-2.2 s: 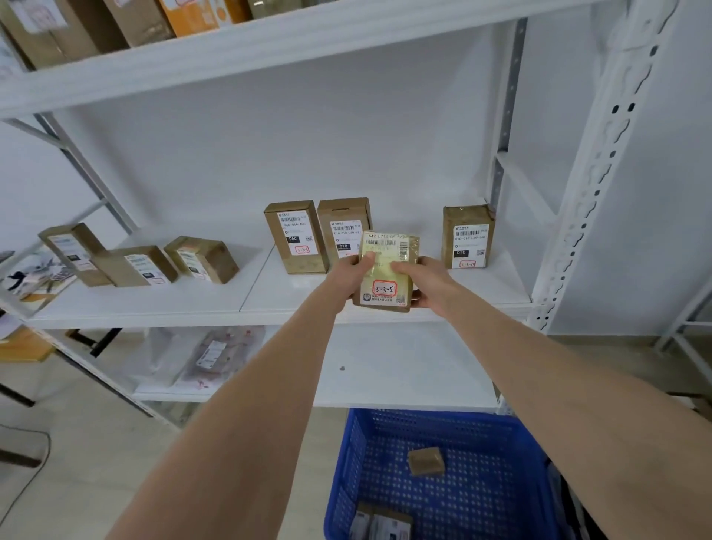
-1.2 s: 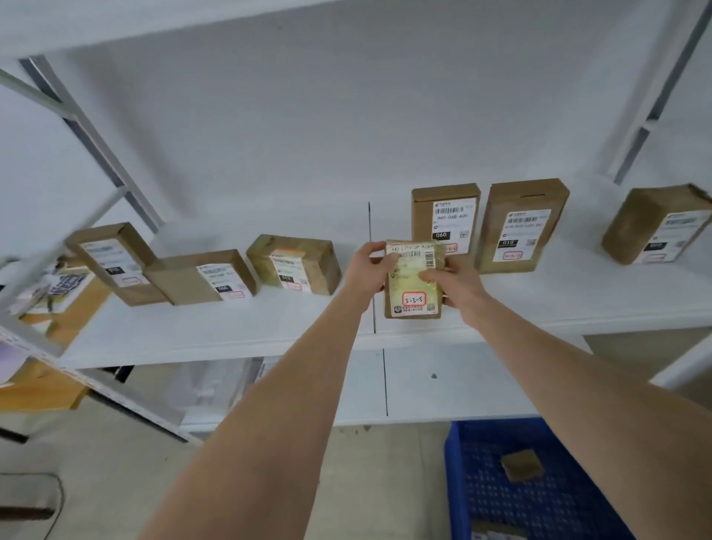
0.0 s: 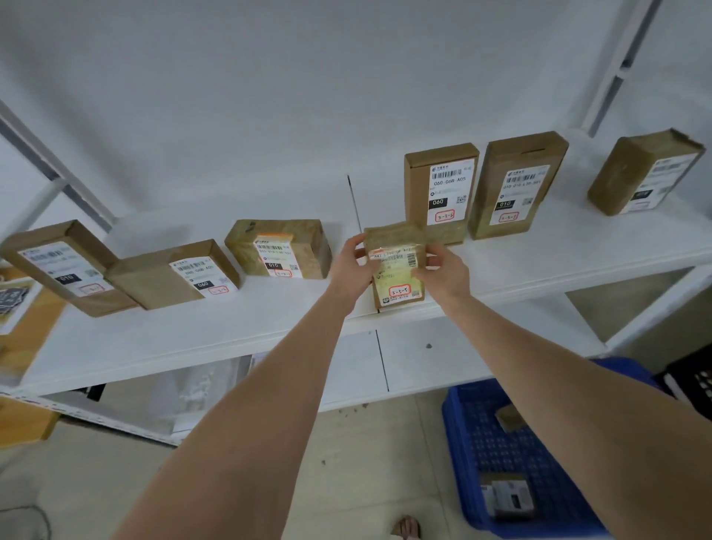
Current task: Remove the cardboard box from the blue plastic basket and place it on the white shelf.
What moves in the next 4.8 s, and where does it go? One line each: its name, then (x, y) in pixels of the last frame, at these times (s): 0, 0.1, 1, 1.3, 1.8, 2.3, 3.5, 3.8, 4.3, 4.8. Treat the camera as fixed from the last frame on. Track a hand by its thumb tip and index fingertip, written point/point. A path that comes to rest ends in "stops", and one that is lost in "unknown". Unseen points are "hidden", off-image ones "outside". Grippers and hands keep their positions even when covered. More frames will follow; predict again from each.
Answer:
yellow-taped cardboard box: (396, 267) (395, 271) (389, 261) (384, 248) (381, 234) (383, 227) hidden hidden hidden hidden
small brown box with large barcode label: (510, 418) (510, 418) (510, 418) (510, 418) (510, 418) (510, 418) (510, 418) (510, 418) (510, 422) (540, 401)
left hand: (377, 263)/(367, 239) (379, 269)/(368, 242) (371, 264)/(385, 236) (369, 248)/(381, 221) (365, 232)/(378, 212) (374, 241)/(383, 218) (557, 429)/(546, 413) (526, 430)/(509, 420) (514, 418)/(497, 417) (528, 375)/(525, 374)
right hand: (415, 272)/(417, 252) (414, 275)/(416, 257) (409, 259)/(397, 246) (404, 243)/(391, 230) (395, 233)/(386, 207) (421, 246)/(412, 223) (586, 434)/(584, 410) (540, 431)/(539, 423) (526, 410)/(525, 415) (552, 391)/(548, 398)

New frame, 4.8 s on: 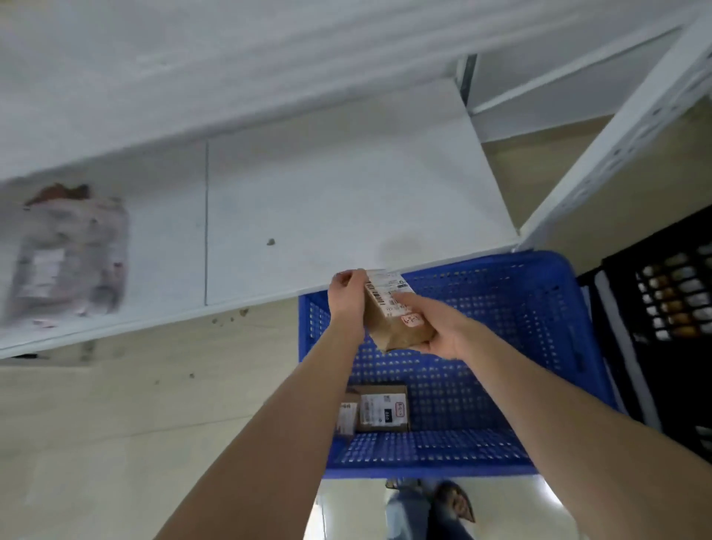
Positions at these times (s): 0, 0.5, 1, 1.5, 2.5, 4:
small brown box with large barcode label: (395, 311) (375, 179) (287, 42) outside outside outside
left hand: (361, 276)/(361, 275) (307, 146)/(292, 156) outside outside unknown
right hand: (390, 300)/(390, 310) (430, 154)/(423, 179) unknown

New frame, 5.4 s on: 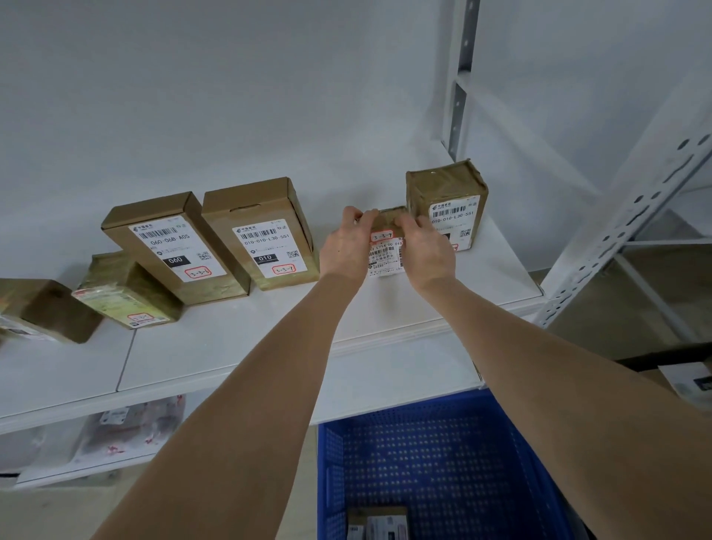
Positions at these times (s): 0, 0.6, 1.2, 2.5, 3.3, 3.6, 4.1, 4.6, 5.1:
small brown box with wraparound label: (356, 528) (356, 528) (356, 528) hidden outside (380, 493) (386, 454) (393, 445) (358, 426)
left hand: (361, 241)/(371, 210) (358, 246)/(373, 207) (354, 289)/(356, 259) (371, 532)/(355, 505) (367, 524)/(365, 517) (361, 490)/(357, 487) (364, 458)/(367, 448) (372, 420)/(370, 420) (321, 432)/(324, 396)
right hand: (411, 237)/(402, 220) (407, 247)/(402, 213) (414, 287)/(409, 240) (393, 523)/(398, 519) (377, 535)/outside (388, 496)/(388, 498) (399, 456)/(397, 460) (410, 428)/(407, 428) (384, 414)/(374, 405)

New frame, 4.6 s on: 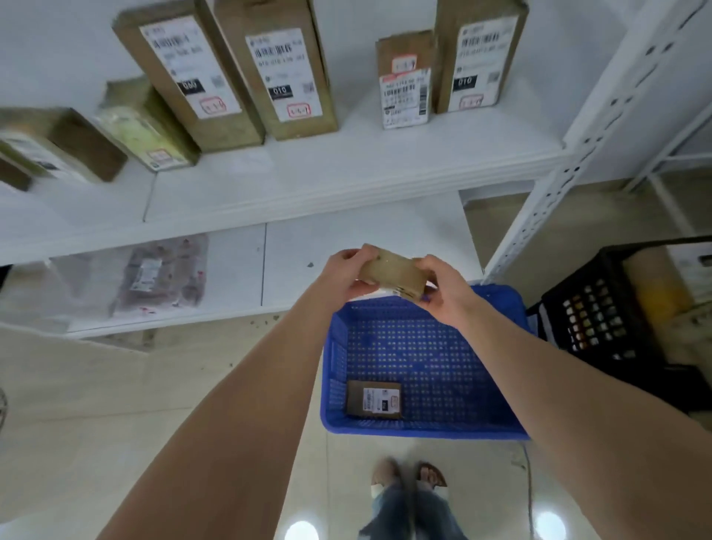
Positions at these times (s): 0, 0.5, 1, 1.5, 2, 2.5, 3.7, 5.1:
small brown box with wraparound label: (395, 274) (364, 220) (187, 193) (39, 206) (46, 198) (81, 194) (107, 162) (113, 164)
left hand: (378, 251)/(375, 257) (330, 219)/(334, 197) (157, 189)/(160, 156) (10, 217)/(15, 174) (15, 210)/(14, 177) (45, 203)/(50, 188) (64, 187)/(82, 148) (369, 304)/(380, 280)
right hand: (413, 264)/(410, 266) (390, 214)/(382, 206) (230, 173)/(232, 172) (80, 200)/(87, 180) (78, 194)/(73, 174) (107, 190)/(107, 185) (111, 178)/(99, 143) (404, 309)/(417, 271)

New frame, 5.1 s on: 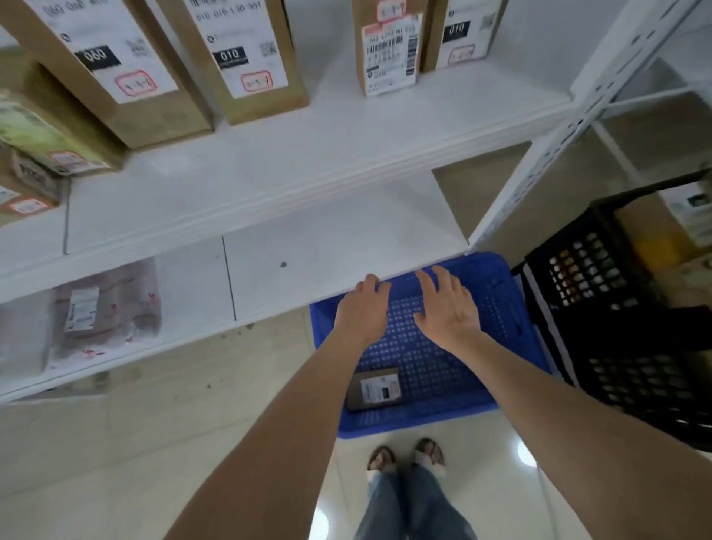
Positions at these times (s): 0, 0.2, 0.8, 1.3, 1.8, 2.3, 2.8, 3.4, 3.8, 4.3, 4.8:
flat cardboard box with 010 label: (374, 389) (374, 389) (374, 389) (374, 386) (382, 333) (376, 304) (357, 252) (283, 115) (356, 101) (432, 84) (354, 52)
left hand: (377, 310)/(383, 280) (380, 331)/(378, 313) (371, 378)/(369, 366) (363, 373)/(362, 369) (366, 338)/(357, 343) (366, 313)/(360, 320) (302, 294)/(320, 278) (144, 242)/(178, 157) (244, 196)/(237, 84) (359, 147)/(349, 92) (317, 73)/(286, 27)
right hand: (416, 308)/(422, 265) (412, 332)/(416, 298) (393, 374)/(394, 376) (382, 368)/(385, 370) (395, 332)/(404, 338) (401, 328)/(405, 326) (406, 333)/(409, 305) (382, 289)/(384, 242) (367, 153)/(407, 86) (448, 122)/(488, 67) (385, 72)/(406, 21)

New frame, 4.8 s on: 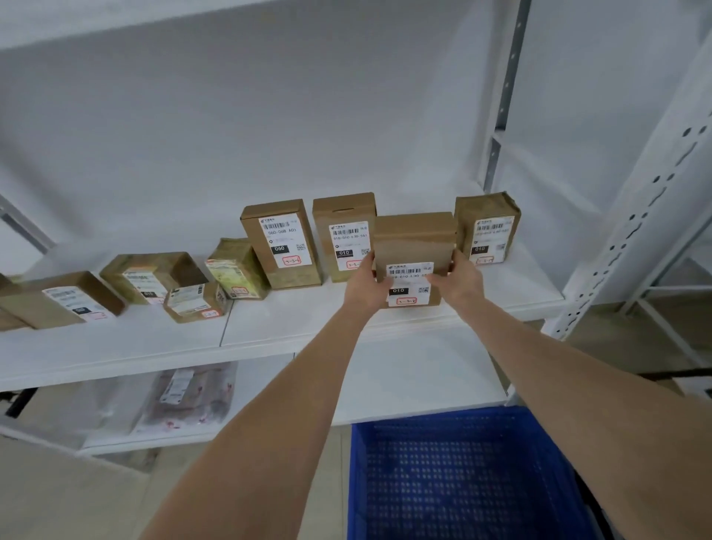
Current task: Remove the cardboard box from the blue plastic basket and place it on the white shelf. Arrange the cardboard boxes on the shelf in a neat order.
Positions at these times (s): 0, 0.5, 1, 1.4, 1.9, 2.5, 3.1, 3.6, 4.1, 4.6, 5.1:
flat cardboard box with 010 label: (412, 261) (406, 274) (403, 274) (401, 264) (401, 254) (399, 254) (415, 250) stops
left hand: (388, 276)/(377, 251) (384, 271)/(358, 233) (372, 263)/(383, 226) (370, 248)/(382, 217) (369, 249)/(380, 214) (368, 243)/(376, 202) (289, 270)/(298, 241) (96, 335)/(112, 305) (39, 327)/(61, 304) (132, 309)/(155, 288) (188, 362)/(212, 347)
right hand: (427, 276)/(442, 251) (415, 283)/(438, 252) (429, 256)/(418, 221) (428, 248)/(419, 215) (427, 237)/(416, 205) (416, 244)/(406, 199) (355, 256)/(344, 209) (152, 318)/(127, 269) (85, 309)/(77, 266) (163, 319)/(169, 281) (215, 389)/(235, 347)

